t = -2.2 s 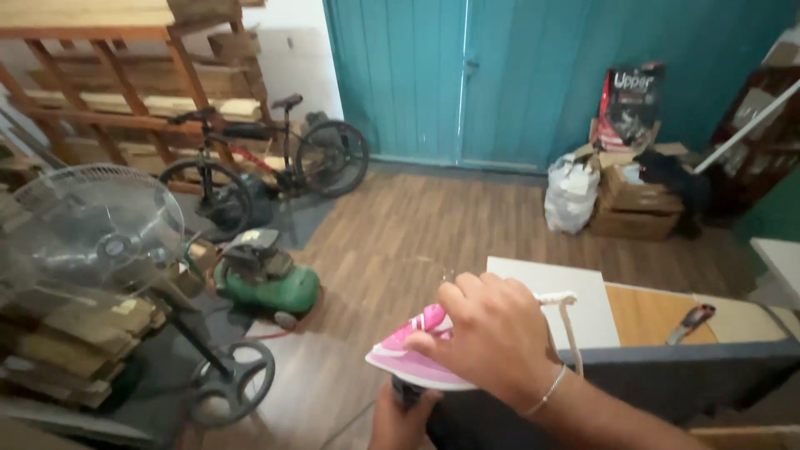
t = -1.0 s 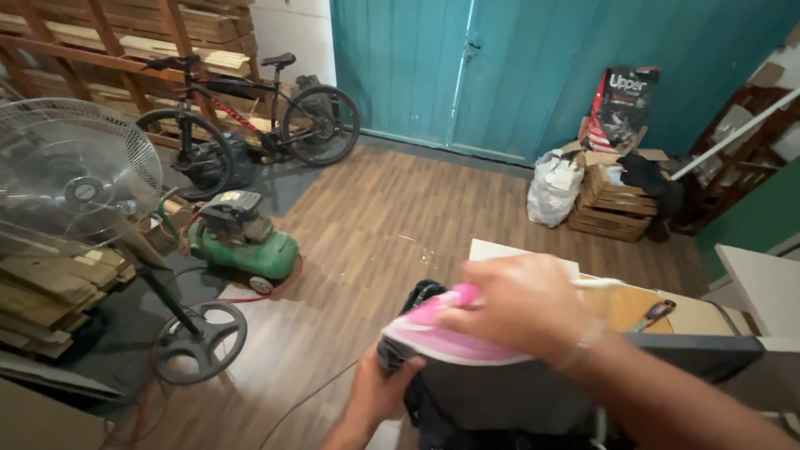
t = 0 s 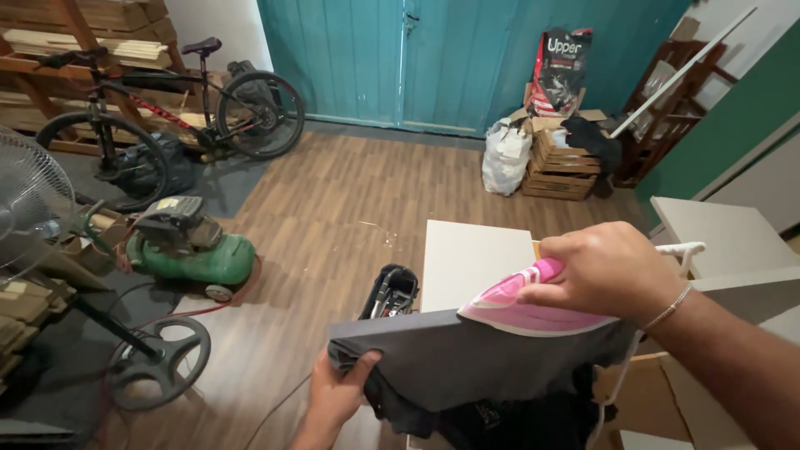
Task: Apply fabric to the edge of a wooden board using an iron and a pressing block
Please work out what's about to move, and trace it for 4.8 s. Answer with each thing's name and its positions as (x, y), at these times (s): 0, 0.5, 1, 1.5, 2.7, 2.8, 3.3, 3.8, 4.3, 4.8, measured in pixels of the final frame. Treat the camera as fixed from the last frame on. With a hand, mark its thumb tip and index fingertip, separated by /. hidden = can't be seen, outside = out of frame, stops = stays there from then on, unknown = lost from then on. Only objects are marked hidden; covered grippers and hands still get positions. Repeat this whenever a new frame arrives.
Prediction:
pink and white clothes iron: (545, 302) (532, 301) (521, 300) (573, 289) (503, 294) (496, 293) (451, 300) (400, 306) (513, 288) (589, 275)
gray cloth: (472, 363) (470, 362) (468, 362) (472, 360) (473, 364) (473, 364) (466, 364) (453, 366) (467, 360) (462, 354)
long beige wooden board: (662, 319) (650, 319) (646, 319) (630, 316) (615, 318) (612, 319) (601, 328) (644, 318) (631, 321) (635, 321)
left hand: (375, 352)/(368, 341) (376, 351)/(369, 345) (378, 352)/(368, 345) (379, 355)/(368, 344) (381, 352)/(369, 336) (382, 352)/(369, 335) (382, 351)/(368, 332) (381, 353)/(369, 347) (379, 356)/(366, 349) (373, 357)/(353, 349)
right hand: (519, 298)/(564, 277) (505, 296)/(557, 275) (490, 295)/(540, 273) (546, 280)/(590, 264) (473, 282)/(513, 264) (465, 283)/(507, 265) (413, 290)/(464, 269) (361, 294)/(411, 275) (485, 273)/(527, 258) (563, 255)/(602, 248)

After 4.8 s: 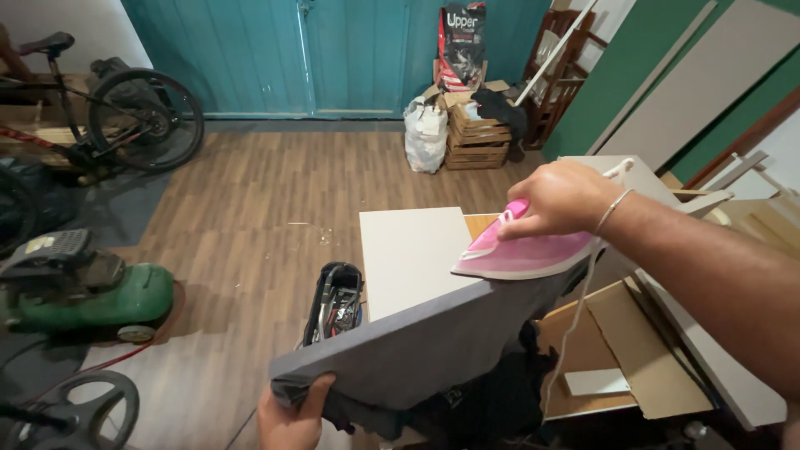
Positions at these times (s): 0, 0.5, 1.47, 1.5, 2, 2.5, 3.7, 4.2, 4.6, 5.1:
pink and white clothes iron: (525, 247) (536, 243) (540, 259) (538, 261) (498, 275) (453, 293) (405, 326) (534, 274) (581, 250) (559, 252)
gray cloth: (419, 347) (423, 340) (435, 356) (435, 357) (436, 358) (436, 364) (432, 370) (421, 343) stops
long beige wooden board: (569, 280) (581, 270) (588, 278) (587, 278) (585, 278) (559, 292) (587, 279) (572, 280) (574, 283) (575, 287)
left hand: (327, 376)/(304, 371) (326, 372)/(303, 371) (333, 388)/(310, 378) (333, 388)/(311, 379) (336, 384)/(319, 374) (342, 383)/(321, 372) (339, 367)/(322, 354) (330, 349)/(317, 343) stops
right hand: (498, 233)/(532, 219) (512, 228)/(546, 215) (512, 245)/(548, 231) (509, 246)/(543, 233) (468, 263)/(502, 241) (418, 284)/(455, 259) (401, 343)/(431, 296) (532, 293)/(561, 263) (582, 255)/(609, 236) (561, 261)/(592, 241)

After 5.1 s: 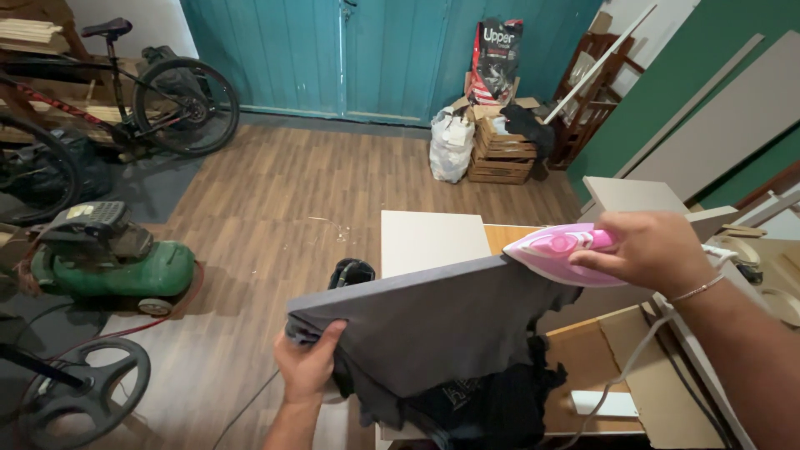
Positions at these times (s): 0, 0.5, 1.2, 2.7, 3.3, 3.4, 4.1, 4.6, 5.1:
pink and white clothes iron: (575, 255) (528, 264) (449, 281) (400, 295) (514, 267) (529, 262) (603, 247) (595, 248) (540, 260)
gray cloth: (431, 325) (431, 328) (434, 341) (422, 354) (426, 331) (425, 328) (434, 323) (436, 329) (432, 331)
right hand: (575, 263)/(609, 247) (527, 274)/(569, 255) (444, 295)/(494, 273) (393, 318)/(436, 290) (500, 267)/(541, 259) (514, 259)/(555, 254) (582, 223)/(621, 238) (580, 232)/(614, 238) (533, 259)/(563, 247)

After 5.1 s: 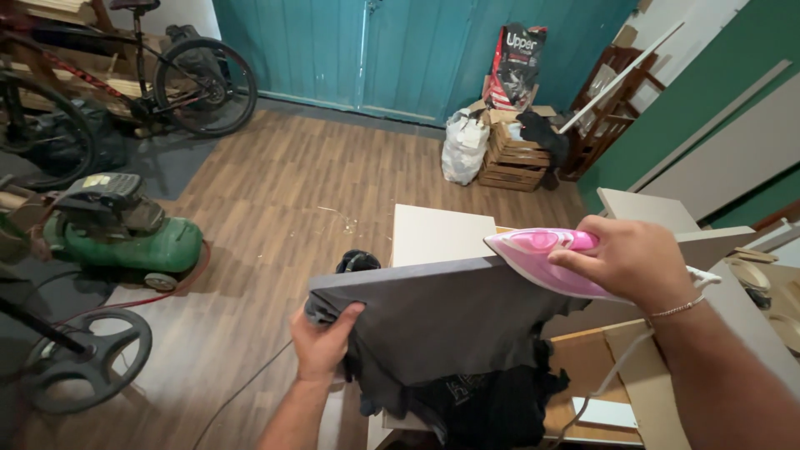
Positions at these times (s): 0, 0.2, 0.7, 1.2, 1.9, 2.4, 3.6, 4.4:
pink and white clothes iron: (558, 260) (534, 263) (463, 272) (378, 293) (398, 293) (488, 272) (614, 254) (547, 271)
gray cloth: (444, 321) (443, 324) (447, 334) (448, 354) (429, 354) (436, 331) (447, 324) (445, 332)
right hand: (551, 258)/(581, 250) (530, 266)/(566, 254) (464, 278)/(490, 251) (368, 308)/(405, 276) (385, 316)/(431, 288) (478, 285)/(522, 268) (601, 238)/(637, 242) (539, 266)/(568, 254)

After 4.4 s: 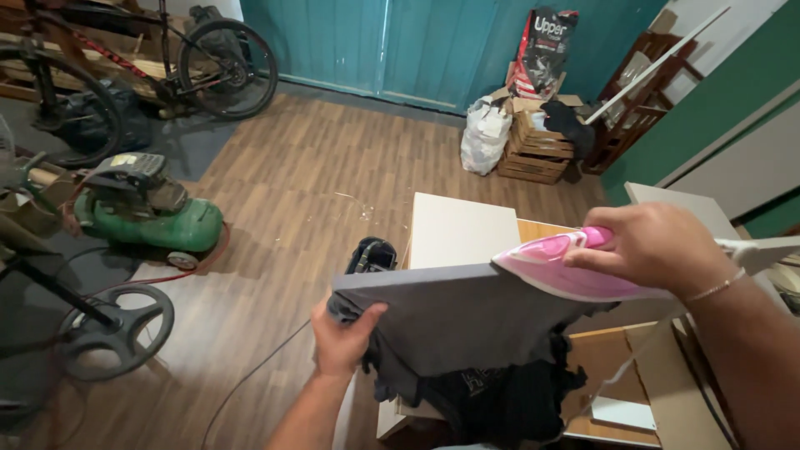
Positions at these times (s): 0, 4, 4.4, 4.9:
pink and white clothes iron: (575, 265) (772, 394) stops
gray cloth: (465, 323) (449, 326) (467, 321) (418, 316)
long beige wooden board: (631, 300) (601, 308) (602, 302) (598, 293)
left hand: (383, 303)/(367, 293) (325, 318)/(295, 324) (333, 333)/(300, 326) (335, 326)/(315, 316)
right hand: (568, 260)/(599, 249) (711, 342)/(730, 336) (650, 285)/(646, 293) (493, 391)/(462, 389)

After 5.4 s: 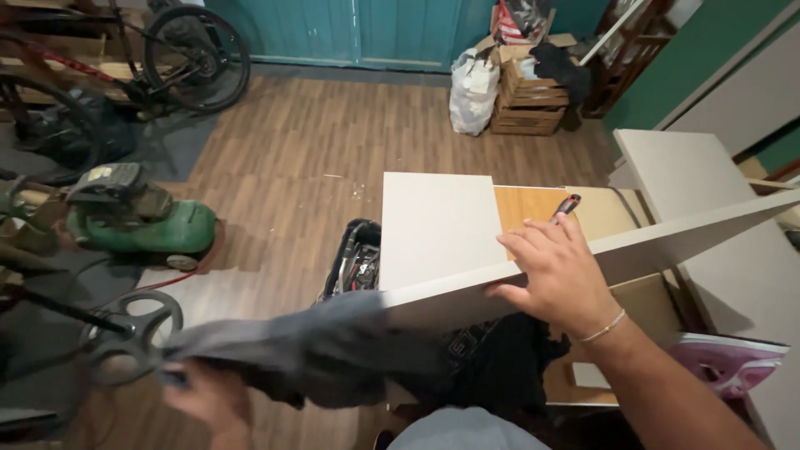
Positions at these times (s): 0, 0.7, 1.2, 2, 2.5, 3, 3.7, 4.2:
gray cloth: (312, 354) (389, 216) (470, 248) stops
long beige wooden board: (562, 278) (571, 275) (592, 277) (581, 272) (579, 274) (566, 275) (564, 277) (530, 285)
small white pressing block: (598, 375) (598, 375) (597, 373) (597, 371) (695, 303) (629, 243) (605, 242) (514, 263)
left hand: (189, 352)/(176, 359) (373, 137)/(374, 149) (474, 295)/(453, 242) (418, 324)/(413, 264) (398, 324)/(387, 271) (354, 326)/(339, 272) (314, 343)/(255, 300) (339, 336)/(329, 323)
right hand: (488, 297)/(503, 243) (496, 294)/(496, 243) (495, 292)/(494, 233) (591, 386)/(595, 356) (716, 271)/(641, 265) (618, 263)/(604, 226) (599, 272)/(581, 229) (514, 302)/(502, 247)

